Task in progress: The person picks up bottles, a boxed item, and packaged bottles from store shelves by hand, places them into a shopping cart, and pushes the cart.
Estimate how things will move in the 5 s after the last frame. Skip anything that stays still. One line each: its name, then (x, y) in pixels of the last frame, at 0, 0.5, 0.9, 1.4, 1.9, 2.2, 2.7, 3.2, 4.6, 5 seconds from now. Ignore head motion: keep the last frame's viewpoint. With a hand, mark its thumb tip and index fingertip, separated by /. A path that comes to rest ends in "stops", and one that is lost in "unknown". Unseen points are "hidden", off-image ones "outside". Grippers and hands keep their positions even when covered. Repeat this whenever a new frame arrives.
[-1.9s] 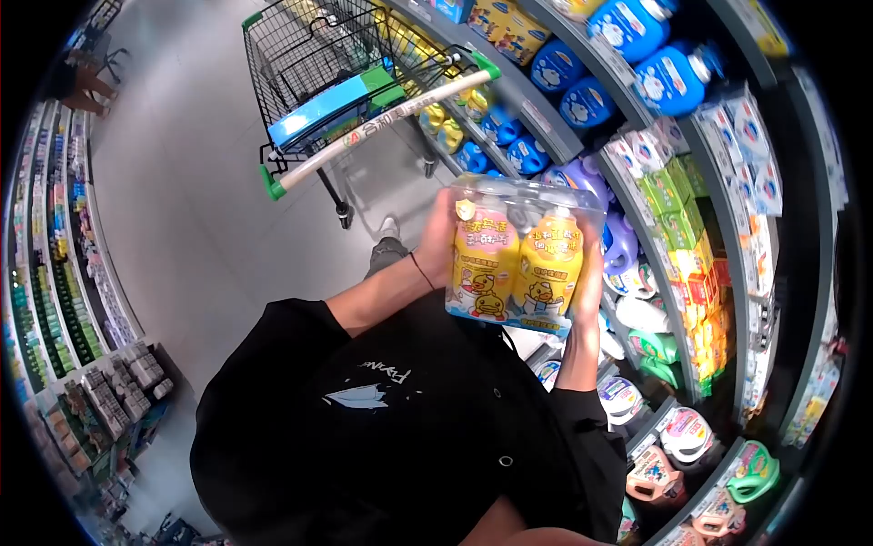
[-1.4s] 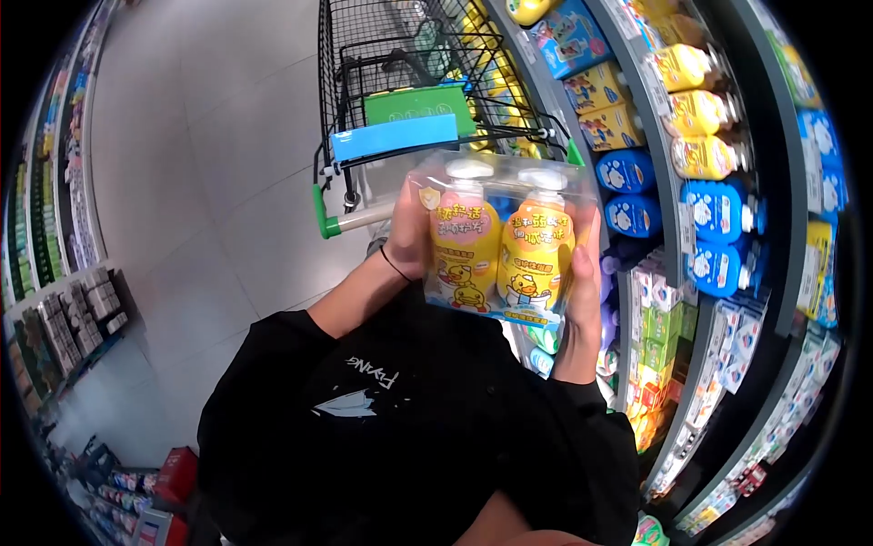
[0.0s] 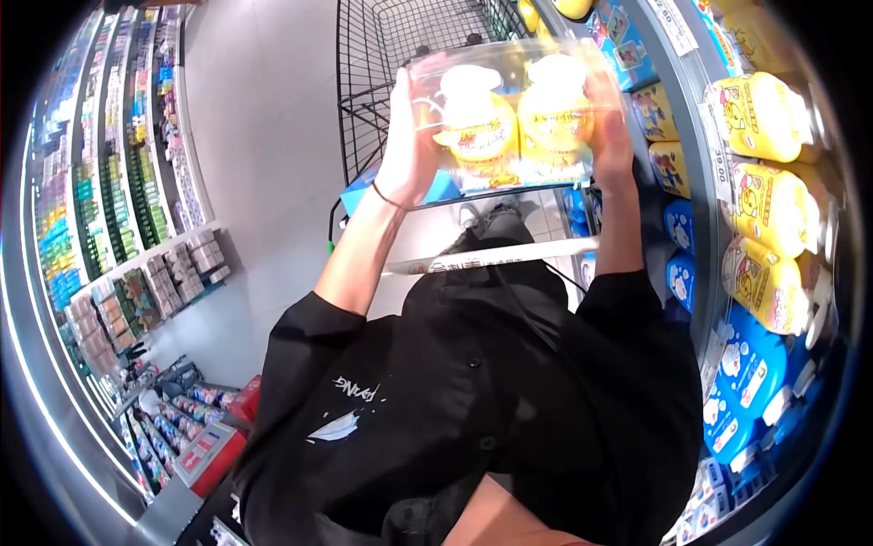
clear twin pack of yellow pump bottles: (513, 123) (488, 101) (485, 111) (494, 130) (493, 138) (495, 138) (495, 140) (498, 131) (497, 114) (495, 114)
blue box with cartoon print: (389, 191) (389, 191) (389, 191) (389, 191) (389, 191) (389, 191) (389, 191) (389, 191) (389, 191) (406, 184)
left hand: (401, 70)/(448, 59) (388, 66)/(428, 52) (400, 76)/(428, 66) (420, 91)/(445, 87) (418, 99)/(451, 100) (422, 103)/(452, 108) (429, 102)/(457, 109) (451, 107)/(448, 101) (479, 116)/(450, 99) (405, 155)/(394, 147)
right hand: (605, 110)/(573, 68) (563, 75)/(542, 33) (546, 77)/(530, 47) (536, 88)/(532, 67) (521, 90)/(520, 82) (516, 92)/(519, 86) (513, 92)/(517, 84) (511, 107)/(517, 77) (535, 83)/(533, 89) (537, 79)/(541, 69)

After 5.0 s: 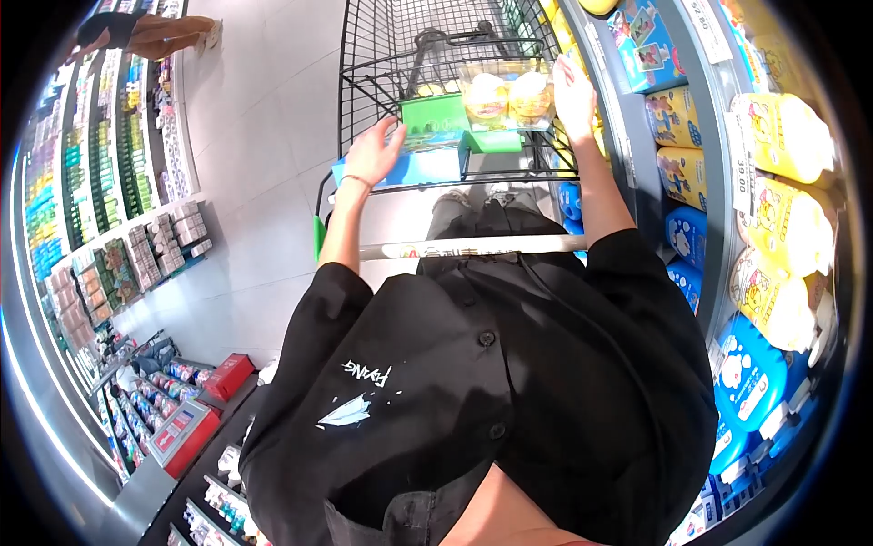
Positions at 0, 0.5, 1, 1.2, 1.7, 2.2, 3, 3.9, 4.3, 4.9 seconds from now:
blue box with cartoon print: (405, 161) (392, 161) (389, 163) (392, 159) (389, 152) (391, 149) (412, 137) (409, 141) (407, 148) (406, 150)
black wire shopping cart with green trim: (450, 82) (450, 82) (450, 82) (450, 82) (450, 82) (450, 82) (450, 82) (450, 82) (450, 82) (391, 111)
left hand: (409, 129)/(397, 121) (457, 158)/(433, 146) (445, 166)/(422, 149) (451, 164)/(426, 143) (452, 163)/(425, 142) (451, 164)/(428, 140) (394, 169)/(376, 147) (403, 170)/(381, 149) (404, 175)/(384, 156) (329, 335)/(328, 329)
right hand: (556, 66)/(560, 57) (479, 103)/(477, 82) (481, 110)/(483, 87) (449, 122)/(446, 99) (431, 112)/(459, 89) (438, 112)/(467, 98) (429, 142)/(440, 109) (441, 173)/(427, 130) (440, 179)/(429, 136) (407, 218)/(423, 194)

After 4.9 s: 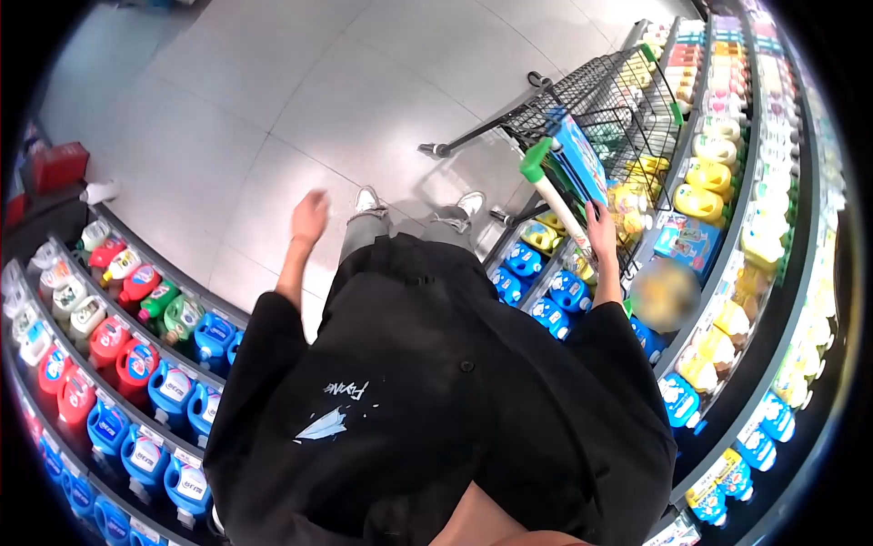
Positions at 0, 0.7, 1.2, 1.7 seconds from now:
black wire shopping cart with green trim: (607, 139) (624, 132) (636, 133) (642, 135)
left hand: (328, 202)/(325, 195) (315, 190)/(317, 193) (417, 74)/(413, 76) (583, 68)/(588, 68)
right hand: (587, 203)/(593, 199) (526, 142)/(522, 153) (519, 136)/(501, 141) (531, 122)/(518, 147)

